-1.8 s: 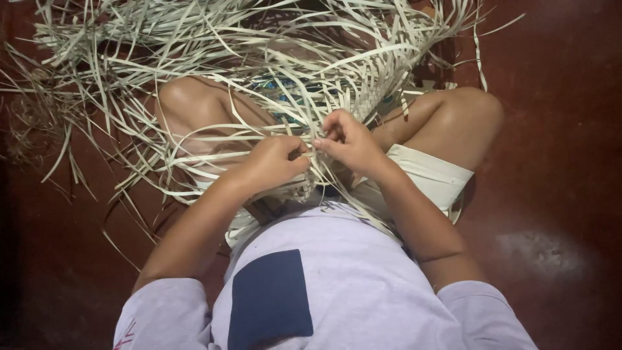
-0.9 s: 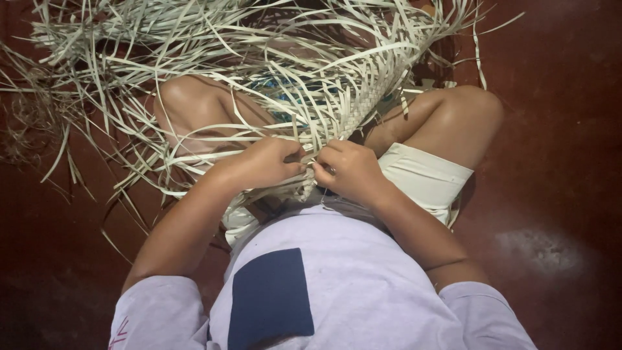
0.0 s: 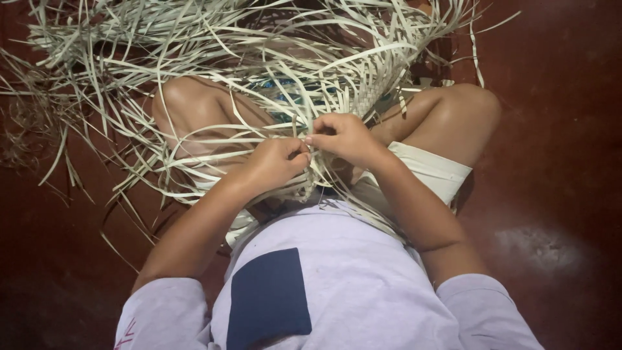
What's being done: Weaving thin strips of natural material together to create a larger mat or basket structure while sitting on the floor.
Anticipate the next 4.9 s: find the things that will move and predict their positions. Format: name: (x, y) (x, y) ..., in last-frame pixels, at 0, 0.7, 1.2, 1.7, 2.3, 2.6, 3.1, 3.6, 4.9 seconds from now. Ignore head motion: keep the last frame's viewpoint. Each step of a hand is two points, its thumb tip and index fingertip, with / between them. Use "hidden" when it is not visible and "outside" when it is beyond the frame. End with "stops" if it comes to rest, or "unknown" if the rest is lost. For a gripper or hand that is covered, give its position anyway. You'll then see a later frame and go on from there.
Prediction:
left hand: (306, 158)/(306, 160) (308, 155)/(306, 159) (310, 152)/(314, 151) (317, 155)/(311, 153) (318, 154)/(313, 154) (317, 154)/(310, 156) (318, 145)/(313, 151) (323, 150)/(315, 152) (327, 148)/(315, 148)
right hand: (312, 142)/(314, 137) (331, 176)/(340, 181) (323, 178)/(326, 175) (336, 114)/(337, 116) (327, 175)/(333, 169) (332, 170)/(334, 165) (323, 163)/(327, 180) (332, 144)/(336, 145) (357, 140)/(364, 132)

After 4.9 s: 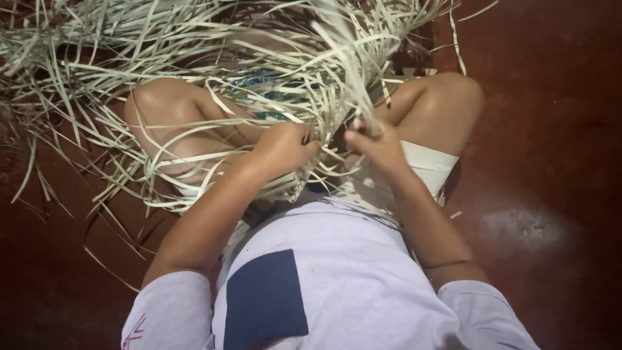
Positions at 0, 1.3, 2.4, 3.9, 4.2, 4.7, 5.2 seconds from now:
left hand: (316, 146)/(305, 147) (314, 147)/(307, 152) (315, 148)/(312, 148) (321, 147)/(302, 155) (320, 145)/(296, 159) (321, 149)/(310, 150) (326, 154)/(318, 149)
right hand: (346, 137)/(353, 128) (328, 148)/(331, 138) (503, 61)/(514, 10) (264, 18)/(300, 37) (341, 127)/(345, 126) (333, 146)/(329, 133) (330, 155)/(339, 149)

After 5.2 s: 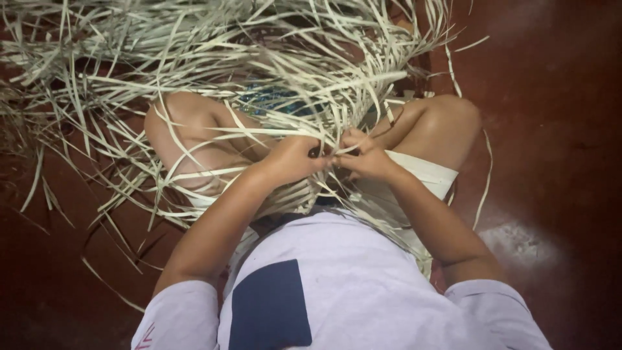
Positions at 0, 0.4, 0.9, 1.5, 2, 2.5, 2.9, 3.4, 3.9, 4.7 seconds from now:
partly woven palm-strip mat: (348, 107) (352, 105) (361, 88) (366, 97) (345, 107) stops
left hand: (330, 164)/(322, 158) (320, 149)/(319, 150) (301, 164)/(288, 158) (275, 166)/(271, 97) (298, 159)/(300, 149) (305, 163)/(299, 162) (301, 166)/(303, 165) (301, 166)/(300, 163) (304, 160)/(301, 158) (304, 156)/(304, 154)
right hand: (334, 165)/(342, 159) (329, 159)/(325, 161) (281, 129)/(289, 143) (204, 128)/(191, 115) (323, 161)/(319, 153) (321, 157)/(315, 150) (320, 154)/(324, 146) (314, 181)/(315, 176) (322, 150)/(319, 146) (313, 175)/(319, 170)

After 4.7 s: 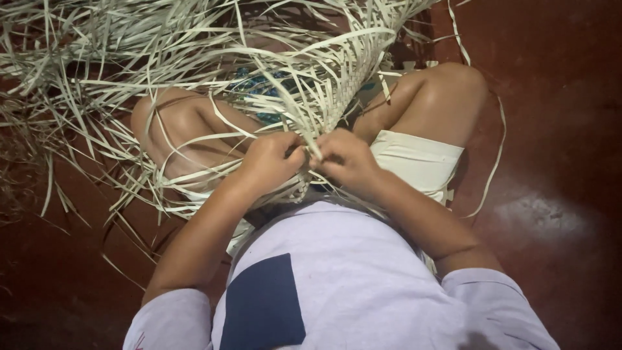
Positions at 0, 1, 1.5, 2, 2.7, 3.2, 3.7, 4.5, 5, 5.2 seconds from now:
left hand: (300, 149)/(300, 147) (304, 147)/(304, 147) (309, 151)/(301, 150) (306, 146)/(302, 146) (310, 148)/(303, 151) (315, 148)/(304, 150) (318, 148)/(308, 152) (313, 146)/(312, 145) (318, 156)/(303, 158) (316, 144)/(302, 150)
right hand: (311, 168)/(316, 162) (319, 173)/(324, 177) (336, 93)/(328, 102) (324, 146)/(326, 140) (335, 151)/(336, 151) (321, 125)/(322, 127) (324, 133)/(333, 134) (322, 156)/(330, 152) (337, 95)/(346, 96) (324, 140)/(337, 124)

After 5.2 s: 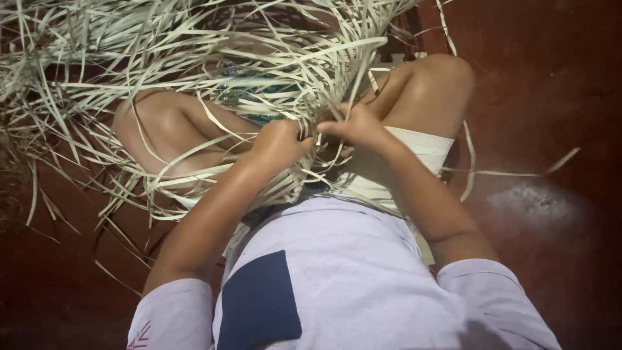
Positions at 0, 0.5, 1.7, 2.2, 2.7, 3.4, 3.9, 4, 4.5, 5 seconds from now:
partly woven palm-strip mat: (328, 87) (328, 91) (326, 92) (332, 96) (330, 96) (323, 98) (320, 97) (319, 97) (322, 97) (321, 106)
left hand: (308, 141)/(294, 147) (308, 137)/(295, 149) (314, 137)/(308, 138) (276, 25)/(281, 1) outside (317, 163)/(300, 160) (340, 199)/(344, 190) (335, 192)/(335, 182) (315, 181)/(317, 175) (301, 160)/(301, 141)
right hand: (316, 136)/(329, 119) (320, 156)/(323, 150) (371, 215)/(370, 194) (364, 202)/(349, 187) (375, 163)/(367, 152) (327, 136)/(320, 132) (315, 125)/(315, 121) (312, 121)/(315, 123) (309, 137)/(301, 143) (315, 77)/(308, 69)

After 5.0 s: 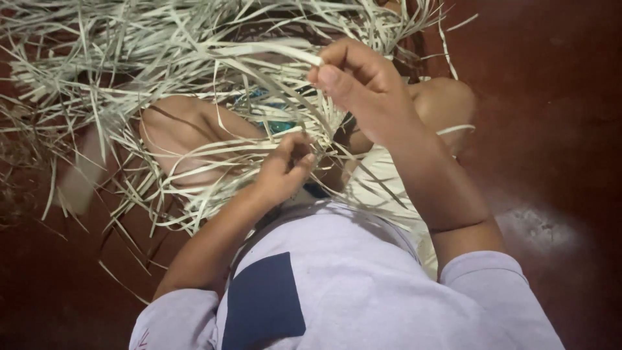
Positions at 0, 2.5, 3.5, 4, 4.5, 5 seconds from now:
partly woven palm-strip mat: (330, 107) (324, 112) (331, 91) (331, 91) (336, 93) (344, 102)
left hand: (308, 160)/(309, 142) (4, 267)/(9, 261) (305, 138)/(294, 135) (303, 144)/(300, 135) (324, 143)/(332, 130) (323, 142)/(325, 130)
right hand: (327, 76)/(321, 68) (320, 177)/(319, 150) (330, 97)/(318, 105) (336, 104)/(317, 112) (339, 116)/(319, 127) (342, 123)/(338, 124)

